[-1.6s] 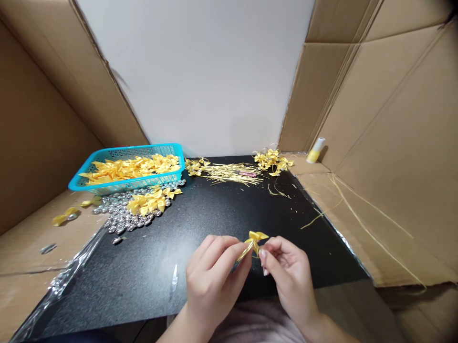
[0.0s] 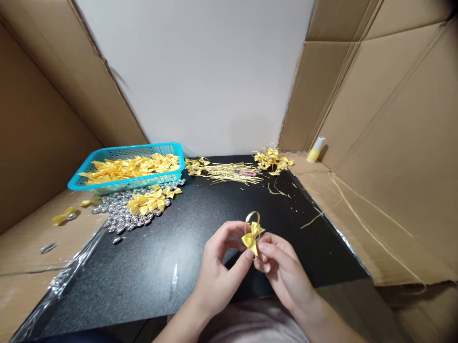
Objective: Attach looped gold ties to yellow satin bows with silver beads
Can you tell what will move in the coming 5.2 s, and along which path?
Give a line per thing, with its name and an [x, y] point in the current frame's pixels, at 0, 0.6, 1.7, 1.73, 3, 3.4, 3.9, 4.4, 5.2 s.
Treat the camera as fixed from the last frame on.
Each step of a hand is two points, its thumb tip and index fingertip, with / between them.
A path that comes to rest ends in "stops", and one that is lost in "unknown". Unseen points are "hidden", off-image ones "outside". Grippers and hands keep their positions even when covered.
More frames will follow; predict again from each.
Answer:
yellow satin bow with gold loop and silver bead: [253, 237] [251, 240] [252, 239] [252, 239] [254, 235] [251, 236] [252, 237] [227, 200] [228, 131]
left hand: [250, 247]/[250, 231] [247, 241]/[249, 242] [244, 241]/[245, 247] [244, 241]/[245, 247] [248, 246]/[250, 247] [251, 239]/[249, 241] [253, 242]/[251, 241] [229, 206]/[226, 206] [227, 133]/[221, 132]
right hand: [258, 243]/[261, 250] [254, 247]/[259, 254] [255, 245]/[259, 254] [255, 245]/[259, 254] [255, 244]/[256, 249] [253, 243]/[251, 249] [252, 242]/[249, 246] [244, 211]/[240, 209] [228, 112]/[229, 121]

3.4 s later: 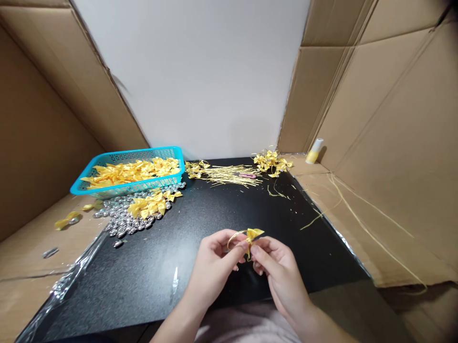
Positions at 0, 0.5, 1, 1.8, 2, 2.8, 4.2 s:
yellow satin bow with gold loop and silver bead: [251, 238] [252, 239] [227, 202] [226, 135] [224, 140] [229, 163] [241, 163]
left hand: [251, 241]/[249, 243] [253, 244]/[251, 243] [229, 208]/[225, 208] [225, 137]/[220, 136] [224, 139]/[224, 141] [240, 166]/[237, 165] [249, 167]/[248, 161]
right hand: [252, 245]/[250, 251] [252, 243]/[249, 248] [244, 213]/[239, 211] [226, 118]/[228, 125] [223, 124]/[226, 130] [246, 111]/[251, 113] [267, 89]/[268, 101]

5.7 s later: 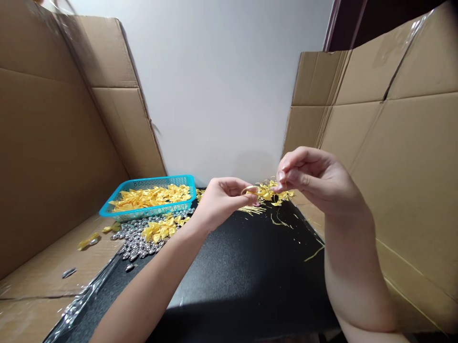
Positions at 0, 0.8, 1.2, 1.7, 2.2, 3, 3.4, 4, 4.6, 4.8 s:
yellow satin bow with gold loop and silver bead: [252, 192] [247, 187] [248, 188] [247, 188] [242, 186] [241, 179] [235, 178] stops
left hand: [260, 198]/[256, 193] [256, 193]/[252, 190] [257, 193]/[253, 189] [252, 188]/[252, 185] [251, 189]/[249, 185] [241, 181]/[238, 177] [240, 180]/[236, 175] [236, 177]/[234, 171] stops
right hand: [286, 174]/[286, 171] [316, 161]/[317, 159] [315, 163]/[319, 159] [309, 184]/[318, 161] [296, 175]/[311, 163] [270, 206]/[256, 186] [239, 177]/[240, 179] [240, 175]/[244, 175] [245, 174]/[244, 175] [237, 179]/[241, 175]

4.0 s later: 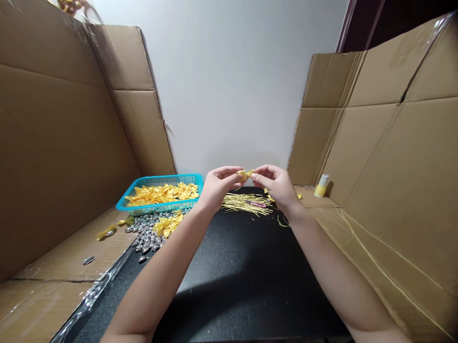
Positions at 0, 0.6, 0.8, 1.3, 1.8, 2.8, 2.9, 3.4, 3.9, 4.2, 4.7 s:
right hand: [250, 175]/[253, 175] [254, 174]/[254, 175] [246, 179]/[250, 175] [244, 174]/[249, 176] [246, 172]/[249, 175] [245, 171]/[249, 174] [244, 173]/[250, 173] [246, 173]/[252, 186] [252, 177]/[262, 187] [252, 178]/[260, 189] [259, 175]/[255, 177]

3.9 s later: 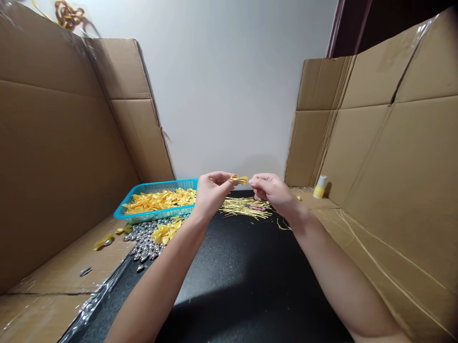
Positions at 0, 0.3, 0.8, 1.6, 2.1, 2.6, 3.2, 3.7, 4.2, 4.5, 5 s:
yellow satin bow with gold loop and silver bead: [241, 179] [241, 179] [244, 176] [243, 175] [238, 173] [237, 172] [236, 175] [246, 234] [251, 274] [252, 274] [243, 250]
left hand: [240, 179]/[238, 180] [241, 180]/[238, 180] [244, 177]/[243, 175] [243, 176]/[242, 174] [237, 174]/[236, 173] [235, 173]/[235, 173] [233, 174]/[234, 174] [244, 226]/[238, 235] [246, 252]/[242, 256] [255, 255]/[251, 260] [246, 237]/[247, 231]
right hand: [248, 181]/[259, 191] [248, 182]/[256, 193] [254, 179]/[251, 181] [239, 188]/[241, 195] [235, 183]/[241, 196] [238, 180]/[245, 195] [245, 182]/[255, 196] [255, 219]/[266, 228] [250, 249]/[248, 253] [250, 244]/[248, 248] [252, 247]/[252, 251]

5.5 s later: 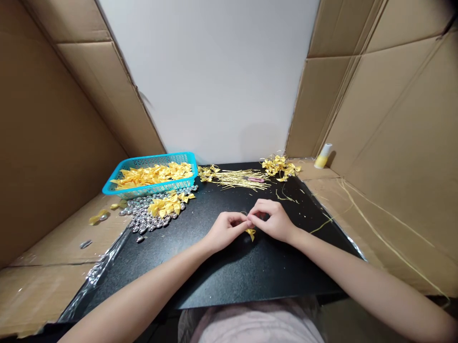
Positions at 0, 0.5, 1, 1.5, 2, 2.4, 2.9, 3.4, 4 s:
yellow satin bow with gold loop and silver bead: [251, 232] [246, 224] [239, 226] [239, 226] [237, 229] [241, 230] [244, 231] [250, 231] [248, 230]
left hand: [253, 222]/[254, 228] [248, 214]/[249, 222] [243, 213]/[247, 221] [242, 218]/[241, 229] [243, 221]/[240, 230] [248, 217]/[247, 230] [250, 218]/[250, 228] [243, 218]/[249, 229] [245, 231]/[248, 226]
right hand: [250, 215]/[251, 220] [246, 215]/[247, 215] [250, 210]/[250, 215] [249, 212]/[248, 215] [250, 211]/[249, 211] [246, 219]/[248, 221] [248, 217]/[250, 222] [249, 220]/[250, 223] [249, 222]/[249, 226]

